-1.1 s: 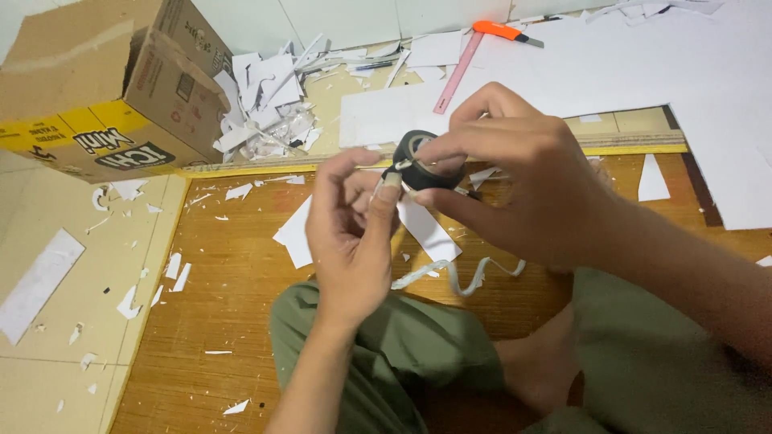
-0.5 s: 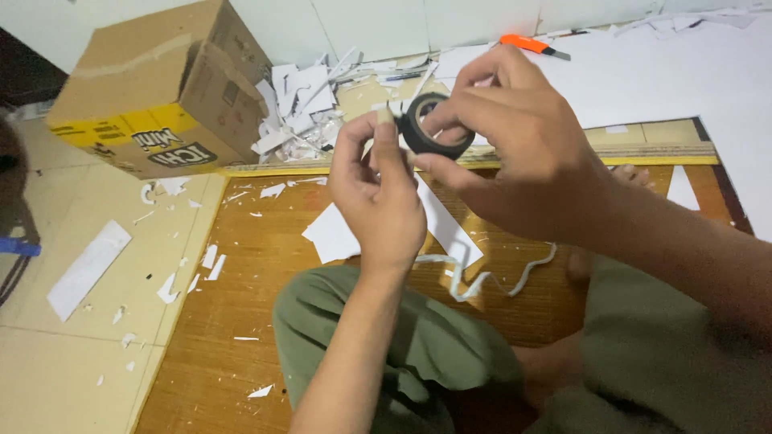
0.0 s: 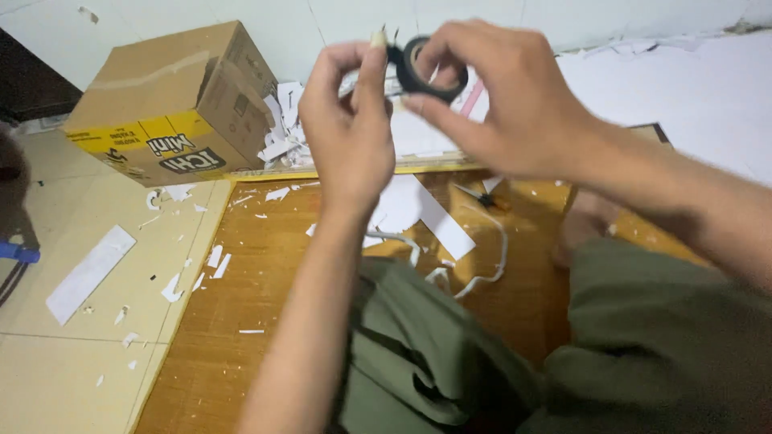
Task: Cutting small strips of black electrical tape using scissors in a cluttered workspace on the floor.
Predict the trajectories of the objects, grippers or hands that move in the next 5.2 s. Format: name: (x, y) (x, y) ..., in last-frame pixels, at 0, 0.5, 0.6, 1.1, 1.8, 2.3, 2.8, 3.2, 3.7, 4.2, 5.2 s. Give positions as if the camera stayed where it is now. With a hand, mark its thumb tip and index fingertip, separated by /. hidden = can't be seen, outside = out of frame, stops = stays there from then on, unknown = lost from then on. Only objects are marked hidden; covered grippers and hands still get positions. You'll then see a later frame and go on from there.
black electrical tape roll: (431, 69) (487, 50) (500, 46) (483, 137) (455, 187) (462, 192) (460, 205) (468, 208) (471, 203) (470, 201) (471, 196)
scissors with black and orange handles: (482, 198) (482, 198) (482, 198) (471, 200) (503, 211) (513, 207) (507, 229) (503, 232) (504, 231) (500, 231) (508, 209)
white electrical cord: (444, 277) (370, 257) (377, 259) (360, 173) (343, 207) (351, 209) (362, 204) stops
left hand: (380, 55)/(386, 56) outside (466, 8)/(466, 8) (465, 122)/(462, 133) (451, 174)/(451, 185) (459, 187)/(458, 195) (457, 197)/(458, 199) (463, 201)/(462, 206) (466, 199)/(471, 196) (466, 202)/(472, 196) (459, 166)/(457, 174)

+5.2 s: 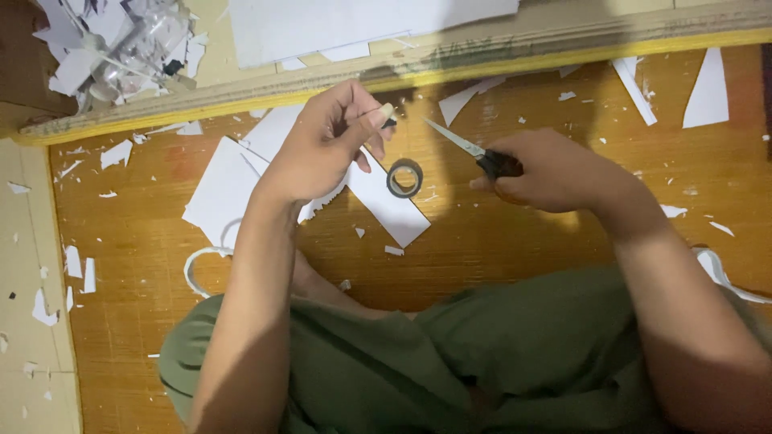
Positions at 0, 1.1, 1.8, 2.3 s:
scissors with black and orange handles: (481, 154) (485, 134) (477, 129) (471, 124)
white electrical cord: (224, 245) (271, 226) (275, 222) (277, 241)
left hand: (384, 110)/(385, 121) (419, 113)/(413, 117) (430, 130)/(445, 125) (460, 168)/(473, 154)
right hand: (494, 193)/(504, 195) (491, 163)/(503, 160) (477, 106)/(461, 142) (478, 149)/(489, 170)

